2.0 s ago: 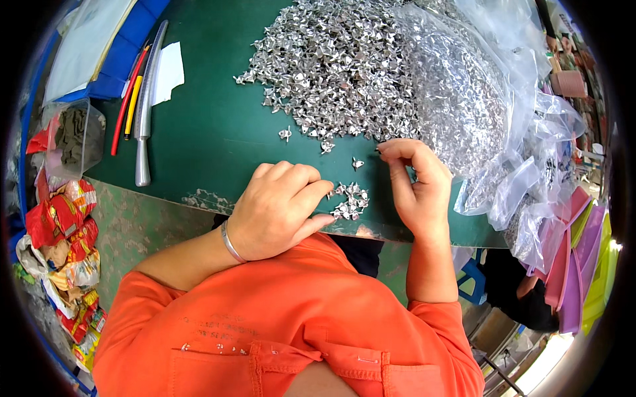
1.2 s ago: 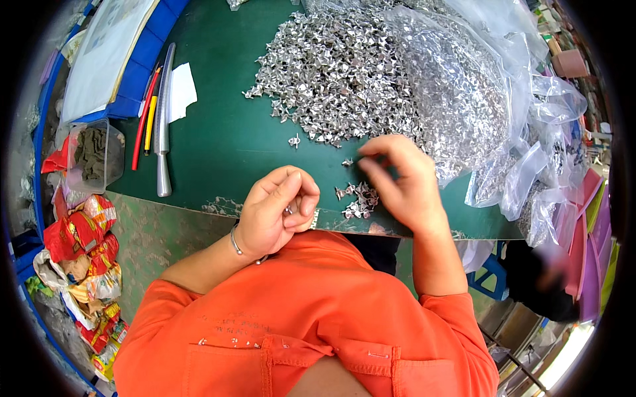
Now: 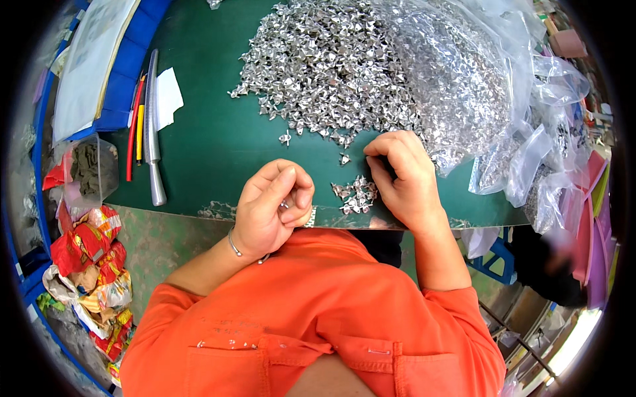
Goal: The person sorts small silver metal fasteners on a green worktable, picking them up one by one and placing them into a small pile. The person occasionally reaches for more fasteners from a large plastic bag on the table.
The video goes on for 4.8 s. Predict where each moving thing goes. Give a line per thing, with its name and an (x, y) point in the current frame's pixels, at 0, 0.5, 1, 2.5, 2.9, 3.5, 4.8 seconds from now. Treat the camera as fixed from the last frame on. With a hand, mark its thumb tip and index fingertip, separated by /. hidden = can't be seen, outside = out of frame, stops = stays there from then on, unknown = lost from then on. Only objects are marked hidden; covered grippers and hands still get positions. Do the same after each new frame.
small silver fastener: hidden hidden hidden hidden (374, 162) (375, 160) (391, 186)
right hand: (375, 158)/(372, 152) (386, 167)/(386, 162) (348, 163)/(350, 157) (380, 158)/(378, 149) (385, 168)/(387, 161) (385, 164)/(386, 159) (397, 179)/(397, 172)

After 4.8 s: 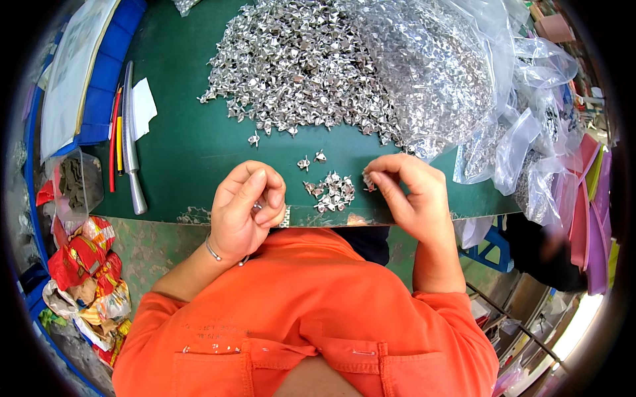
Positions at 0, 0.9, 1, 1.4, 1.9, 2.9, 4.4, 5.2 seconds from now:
handful of silver fasteners: (257, 206) (260, 206) (260, 206) (263, 205) (260, 205) (260, 204) (270, 202) (272, 201)
small silver fastener: (320, 156) (333, 152) hidden hidden hidden hidden hidden hidden
small silver fastener: hidden hidden hidden hidden hidden (359, 157) (359, 157) (344, 160)
right hand: (375, 173)/(374, 166) (344, 156)/(341, 147) (342, 157)/(340, 149) (316, 169)/(311, 161) (335, 153)/(329, 144) (397, 159)/(394, 154) (367, 148)/(352, 127) (355, 164)/(355, 155)

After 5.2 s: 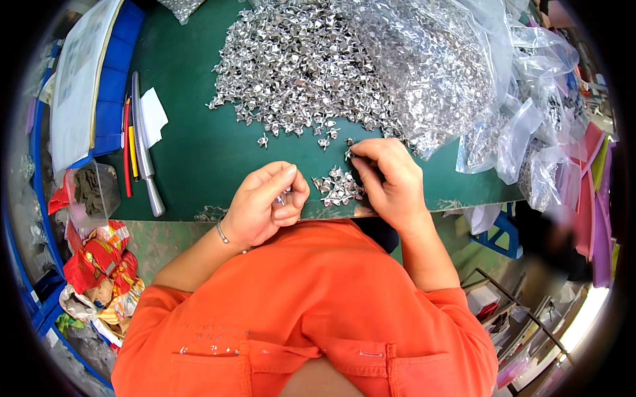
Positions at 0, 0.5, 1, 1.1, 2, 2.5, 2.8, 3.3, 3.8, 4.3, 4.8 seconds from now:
small silver fastener: (349, 155) (343, 155) (349, 171) stops
small silver fastener: (351, 142) (351, 142) (351, 142) (351, 142) (362, 157) (368, 165) (363, 173) stops
small silver fastener: hidden hidden hidden hidden hidden hidden hidden (342, 148) (321, 142) hidden hidden
left hand: (285, 165)/(295, 187) (286, 164)/(296, 185) (287, 163)/(297, 183) (288, 162)/(298, 183) (287, 164)/(297, 184) (284, 164)/(294, 185) (285, 164)/(295, 184) (288, 164)/(299, 184) (276, 151)/(312, 163) (279, 155)/(306, 175) (280, 155)/(305, 174)
right hand: (360, 158)/(359, 150) (366, 159)/(365, 154) (360, 164)/(359, 158) (360, 152)/(360, 145) (370, 163)/(368, 162) (379, 164)/(380, 161) (367, 161)/(368, 158) (361, 153)/(357, 143) (334, 153)/(332, 144) (349, 151)/(346, 144) (340, 167)/(333, 157)

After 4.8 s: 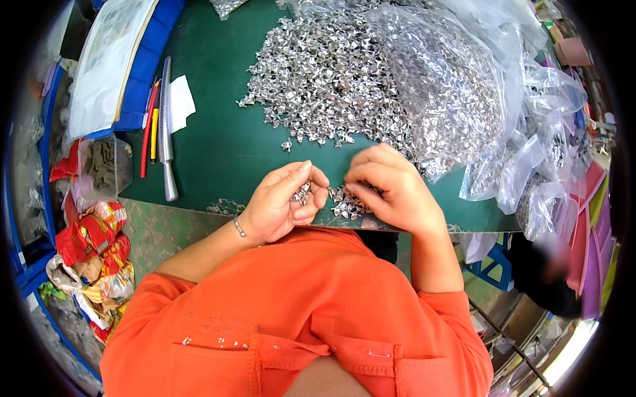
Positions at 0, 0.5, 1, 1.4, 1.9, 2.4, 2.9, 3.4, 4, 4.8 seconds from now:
small silver fastener: hidden (368, 153) (368, 153) (352, 170) hidden hidden hidden hidden hidden hidden
left hand: (301, 160)/(322, 182) (302, 162)/(322, 184) (300, 162)/(321, 184) (300, 157)/(332, 171) (298, 160)/(329, 177) stops
right hand: (355, 181)/(351, 170) (379, 156)/(376, 147) (385, 160)/(386, 154) (354, 174)/(359, 166) (378, 153)/(376, 145) (366, 163)/(364, 157) (369, 164)/(367, 159) (360, 185)/(360, 174) (377, 158)/(375, 150) (364, 187)/(363, 177)

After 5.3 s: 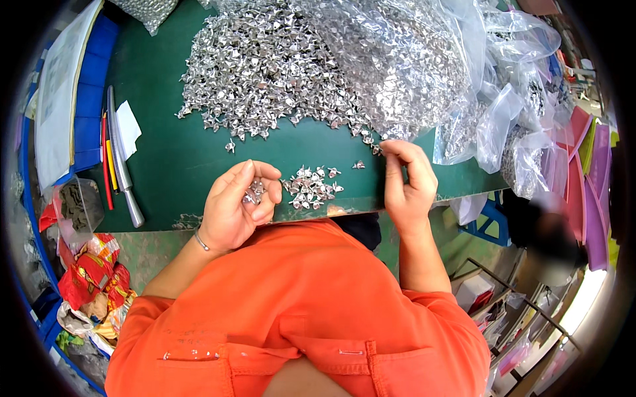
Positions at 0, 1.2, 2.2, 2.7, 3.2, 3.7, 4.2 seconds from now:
handful of silver fasteners: (253, 192) (246, 190) (247, 190) (247, 191) (288, 210) (258, 197) (259, 197)
small silver fastener: hidden (361, 157) (361, 157) (361, 157) (325, 196) hidden hidden
left hand: (241, 160)/(272, 172) (225, 160)/(260, 168) (229, 160)/(262, 168) (229, 161)/(262, 168) (284, 172)/(319, 187) (252, 164)/(271, 189) (251, 163)/(269, 187)
right hand: (385, 157)/(383, 144) (406, 157)/(403, 144) (361, 185)/(359, 181) (359, 179)/(361, 174) (336, 197)/(338, 194) (387, 146)/(386, 138) (373, 161)/(375, 155)

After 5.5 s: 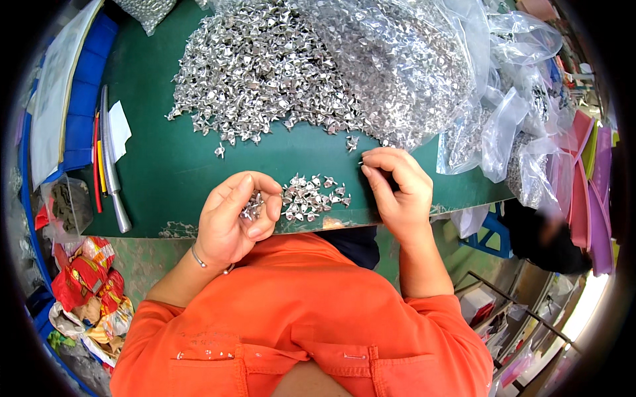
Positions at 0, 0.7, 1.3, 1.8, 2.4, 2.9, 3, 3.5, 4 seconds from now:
right hand: (366, 166)/(368, 158) (371, 169)/(373, 159) (391, 157)/(390, 146) (345, 180)/(343, 169) (366, 153)/(358, 141) (366, 166)/(366, 156) (368, 174)/(367, 167) (371, 183)/(374, 178) (360, 196)/(364, 190)

